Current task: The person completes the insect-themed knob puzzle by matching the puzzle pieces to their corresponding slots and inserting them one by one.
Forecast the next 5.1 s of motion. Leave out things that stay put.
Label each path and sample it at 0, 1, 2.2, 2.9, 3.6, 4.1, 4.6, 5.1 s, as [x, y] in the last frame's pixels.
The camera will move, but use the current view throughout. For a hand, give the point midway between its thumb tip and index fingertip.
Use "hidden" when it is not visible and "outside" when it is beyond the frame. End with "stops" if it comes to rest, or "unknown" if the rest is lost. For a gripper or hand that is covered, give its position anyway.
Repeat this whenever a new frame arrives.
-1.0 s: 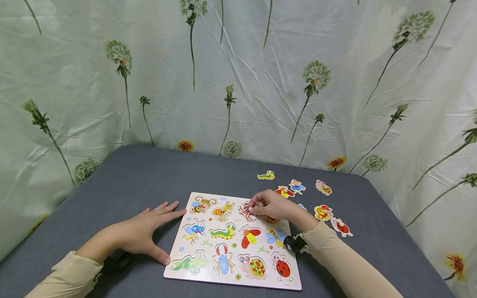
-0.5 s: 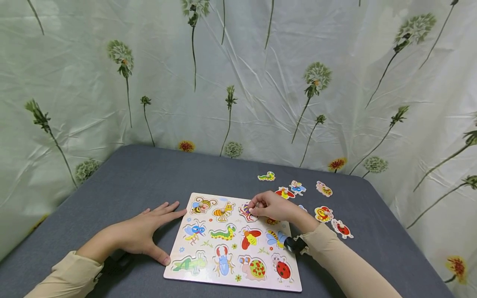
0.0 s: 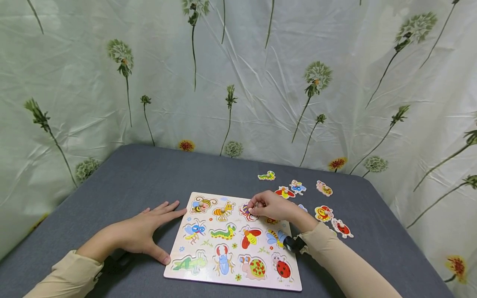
right hand: [248, 214] [248, 213] [276, 201] [298, 197] [315, 200] [320, 207] [325, 214] [324, 215]

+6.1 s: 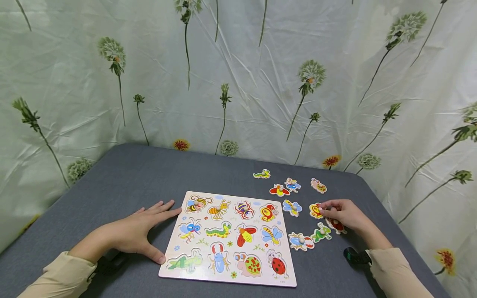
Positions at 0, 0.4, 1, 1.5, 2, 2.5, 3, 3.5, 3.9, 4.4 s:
red and yellow butterfly puzzle piece: [317, 211] [317, 211] [316, 209] [313, 207] [307, 206] [299, 207] [291, 208] [281, 210] [273, 212] [269, 214]
right hand: [319, 212] [318, 213] [317, 211] [314, 209] [307, 207] [300, 207] [291, 209] [281, 210] [274, 211] [267, 213]

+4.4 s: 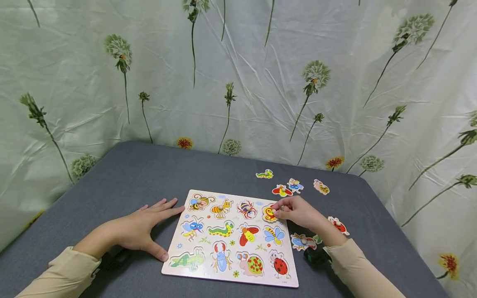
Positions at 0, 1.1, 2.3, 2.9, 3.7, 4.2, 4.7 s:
right hand: [270, 213] [268, 213] [269, 213] [270, 214] [290, 192] [297, 187] [297, 185]

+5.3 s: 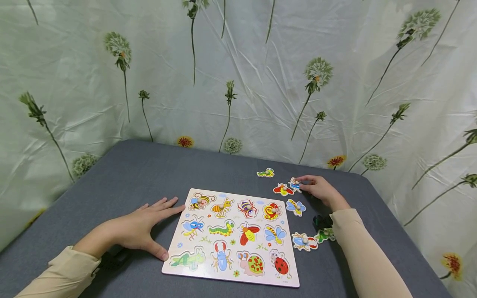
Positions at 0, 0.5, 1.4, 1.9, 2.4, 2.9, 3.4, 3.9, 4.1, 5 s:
blue mosquito puzzle piece: [295, 185] [296, 185] [301, 186] [301, 187] [300, 187] [302, 187] [297, 188] [282, 187] [279, 188] [261, 191]
right hand: [297, 185] [297, 186] [302, 192] [302, 190] [301, 189] [302, 189] [297, 190] [283, 189] [280, 189] [262, 194]

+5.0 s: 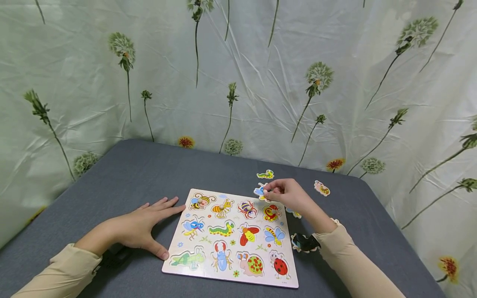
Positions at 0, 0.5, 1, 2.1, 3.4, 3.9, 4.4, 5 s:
blue mosquito puzzle piece: [262, 192] [255, 195] [248, 200] [229, 210] [206, 219] [199, 224] [194, 226] [193, 228]
right hand: [263, 195] [254, 198] [247, 204] [228, 213] [203, 223] [197, 228] [193, 229] [190, 230]

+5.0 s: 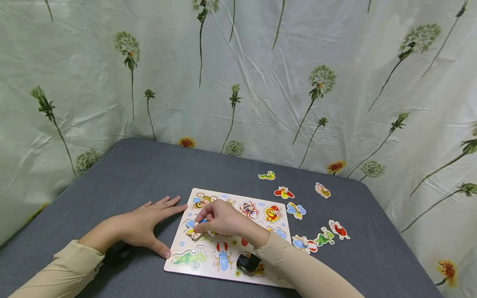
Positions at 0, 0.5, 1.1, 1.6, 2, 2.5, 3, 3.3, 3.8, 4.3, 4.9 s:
right hand: [193, 229] [191, 230] [192, 230] [192, 231] [191, 229] [191, 230] [193, 227] [201, 221] [220, 208] [244, 186] [261, 173]

